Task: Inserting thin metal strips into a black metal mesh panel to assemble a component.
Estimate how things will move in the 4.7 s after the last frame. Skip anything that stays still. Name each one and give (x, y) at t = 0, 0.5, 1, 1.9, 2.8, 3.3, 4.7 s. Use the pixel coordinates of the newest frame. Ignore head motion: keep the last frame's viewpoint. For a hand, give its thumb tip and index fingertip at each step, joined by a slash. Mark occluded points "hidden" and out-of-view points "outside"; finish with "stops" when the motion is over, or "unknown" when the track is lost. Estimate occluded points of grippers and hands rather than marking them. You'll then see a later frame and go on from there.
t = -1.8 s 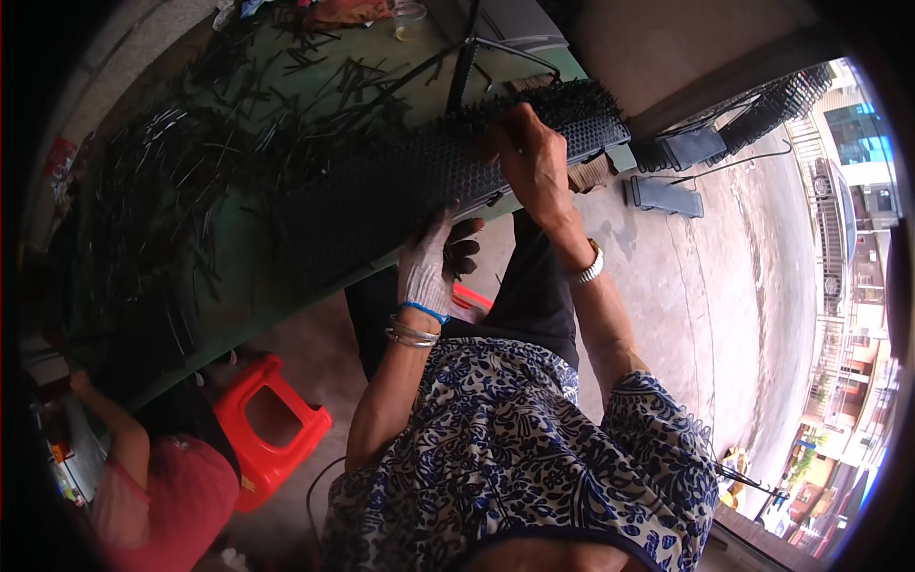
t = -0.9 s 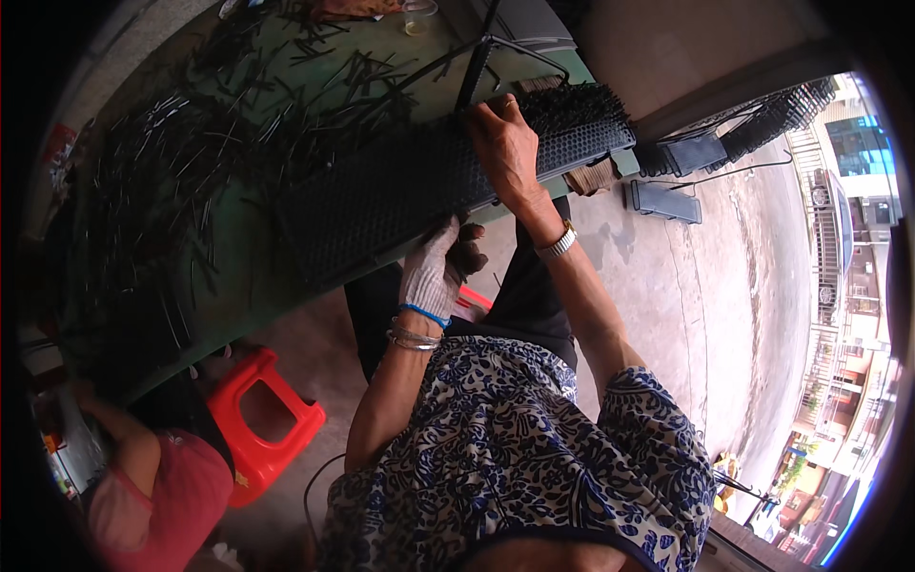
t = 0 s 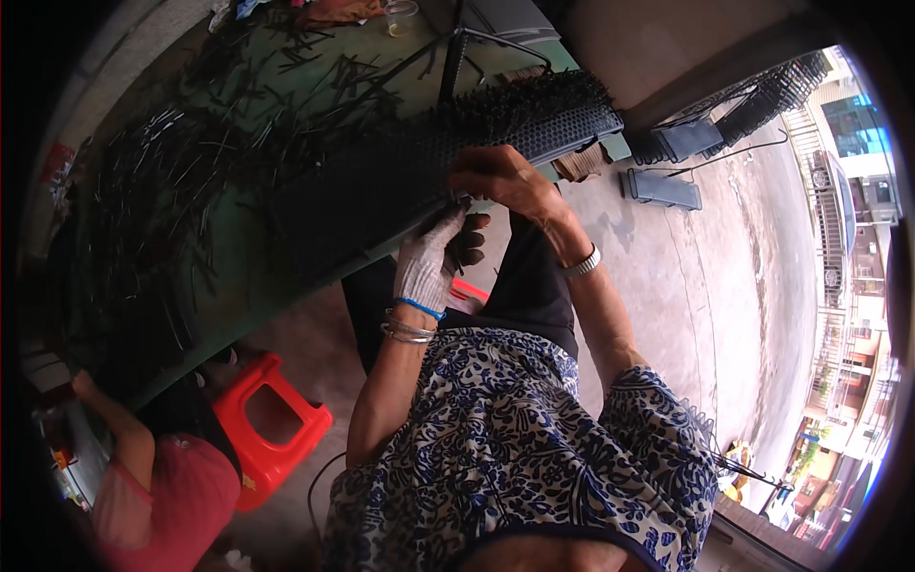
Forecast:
left hand: (456, 207)/(468, 202) (457, 203)/(469, 198) (449, 207)/(462, 204) (452, 202)/(468, 203) (421, 206)/(443, 209) (411, 207)/(434, 208) (196, 207)/(217, 206)
right hand: (455, 184)/(450, 180) (465, 171)/(462, 176) (493, 103)/(498, 102) (465, 118)/(465, 105) (500, 106)/(506, 102) (486, 113)/(493, 108) (207, 113)/(245, 110)

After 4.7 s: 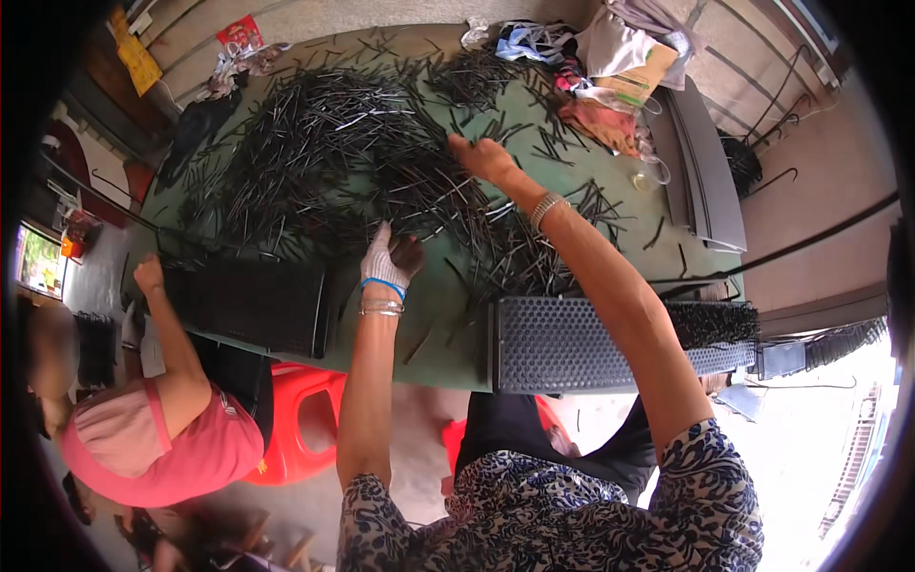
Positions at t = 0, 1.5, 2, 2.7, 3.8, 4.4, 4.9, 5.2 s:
thick bundle of black metal strips: (422, 193) (423, 187) (424, 195) (455, 212) (401, 208) (409, 234) (422, 247) (439, 256)
left hand: (380, 219)/(399, 233) (428, 187)/(423, 206) (449, 176)/(470, 179) (435, 172)/(447, 175) (388, 170)/(394, 177) (431, 223)/(427, 216) (442, 259)/(437, 246) (460, 268)/(430, 242)
right hand: (443, 140)/(471, 161) (436, 197)/(446, 197) (458, 208)/(465, 202) (481, 200)/(480, 224) (468, 335)/(428, 287) (504, 206)/(491, 184) (406, 267)/(431, 227) (420, 247)/(436, 243)

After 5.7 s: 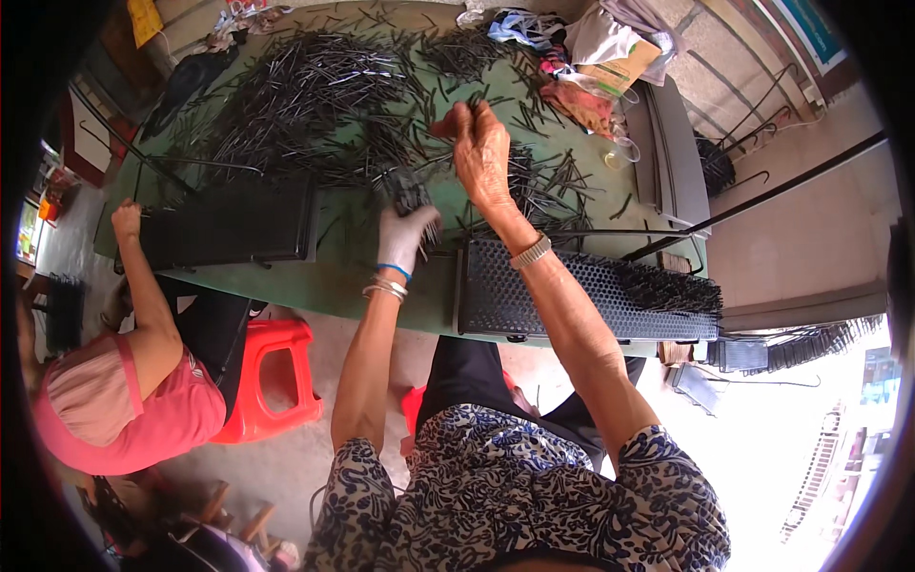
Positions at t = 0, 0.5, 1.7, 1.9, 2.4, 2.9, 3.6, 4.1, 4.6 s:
thick bundle of black metal strips: (410, 204) (419, 210) (410, 220) (412, 221) (414, 206) (391, 206) (386, 203) (398, 223) (386, 218)
left hand: (435, 208)/(428, 202) (419, 196)/(428, 190) (413, 203)/(418, 197) (412, 198)/(423, 195) (405, 213)/(408, 198) (404, 192)/(403, 191) (411, 203)/(406, 197) (404, 218)/(401, 197) (407, 214)/(401, 212)
right hand: (462, 106)/(456, 125) (421, 165)/(426, 178) (415, 186)/(414, 178) (423, 183)/(426, 178) (385, 223)/(414, 175) (424, 190)/(436, 165) (420, 216)/(424, 195) (410, 205)/(410, 195) (505, 172)/(486, 166)

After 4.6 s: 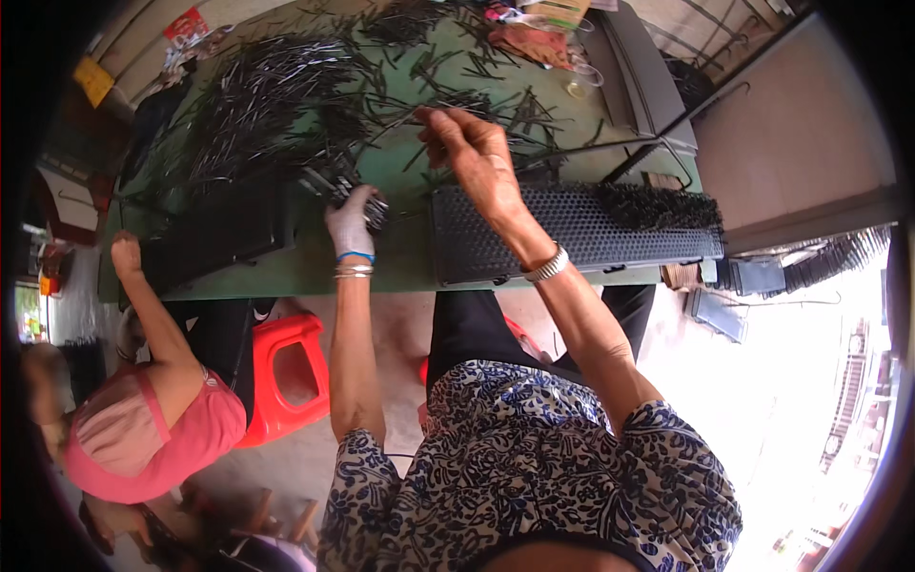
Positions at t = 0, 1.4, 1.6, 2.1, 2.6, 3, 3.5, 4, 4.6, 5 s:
thick bundle of black metal strips: (347, 196) (541, 291) (545, 291) (562, 292) (550, 301) (556, 299) stops
left hand: (367, 187)/(361, 186) (560, 286)/(558, 271) (565, 288)/(561, 275) (575, 306)/(578, 301) (568, 299)/(569, 302) (575, 300)/(573, 304) (580, 302)/(575, 300) stops
right hand: (435, 118)/(418, 118) (555, 178)/(555, 166) (546, 183)/(548, 164) (556, 237)/(550, 230) (592, 185)/(590, 182) (569, 180)/(571, 174) (552, 184)/(553, 176) (553, 183)/(557, 167) (560, 172)/(566, 165) (563, 221)/(569, 210)

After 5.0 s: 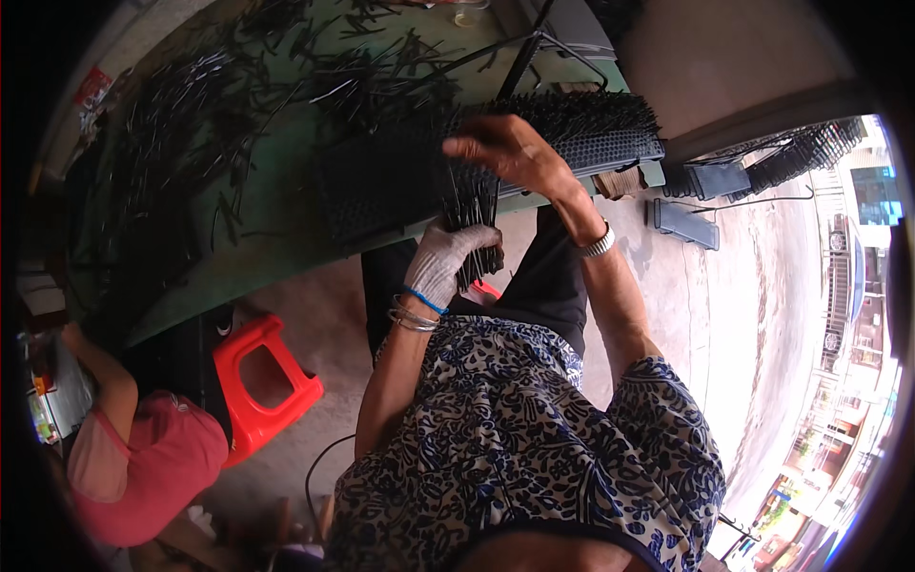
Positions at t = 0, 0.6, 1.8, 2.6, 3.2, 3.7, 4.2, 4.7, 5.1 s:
thick bundle of black metal strips: (473, 229) (477, 219) (482, 222) (470, 222) (463, 217) (459, 218) (460, 212) stops
left hand: (498, 232)/(493, 231) (494, 213)/(490, 210) (502, 225)/(499, 223) (488, 213)/(491, 215) (476, 205)/(478, 198) (461, 191)/(470, 185) (463, 191)/(469, 179) (463, 190)/(475, 187) (462, 183)/(477, 183)
right hand: (453, 148)/(462, 135) (477, 139)/(476, 132) (452, 107)/(452, 94) (487, 93)/(493, 86) (475, 114)/(476, 100) (500, 108)/(500, 110) (477, 102)/(477, 95) (470, 161)/(476, 157) (481, 155)/(480, 161)

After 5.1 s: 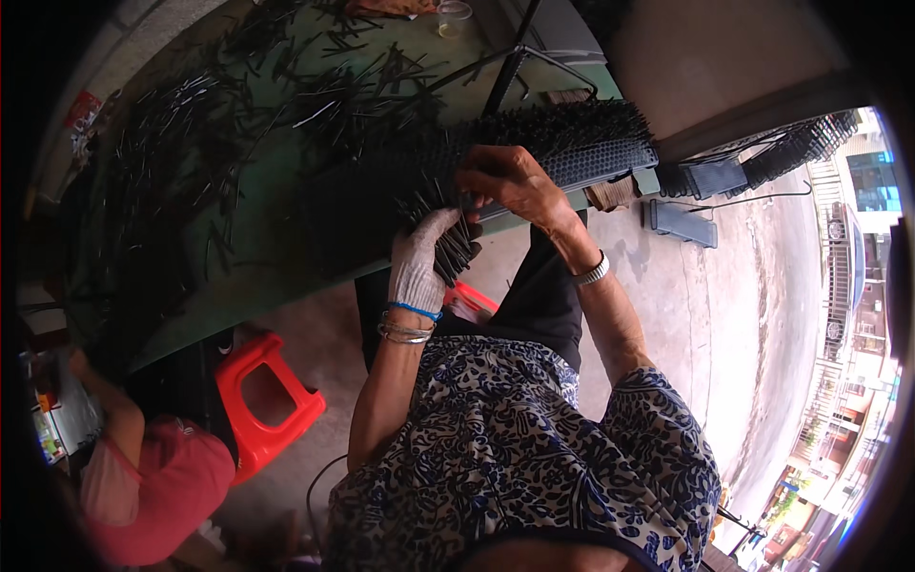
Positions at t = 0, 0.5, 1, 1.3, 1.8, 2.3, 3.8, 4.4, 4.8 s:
left hand: (447, 208)/(462, 206) (458, 216)/(464, 221) (458, 224)/(461, 225) (452, 221)/(457, 224) (461, 221)/(466, 225) (454, 214)/(464, 215) stops
right hand: (464, 180)/(463, 185) (474, 166)/(476, 164) (503, 112)/(503, 108) (481, 121)/(481, 114) (473, 130)/(469, 120) (490, 142)/(489, 142) (514, 126)/(520, 120) (494, 121)/(497, 113) (478, 177)/(475, 167)

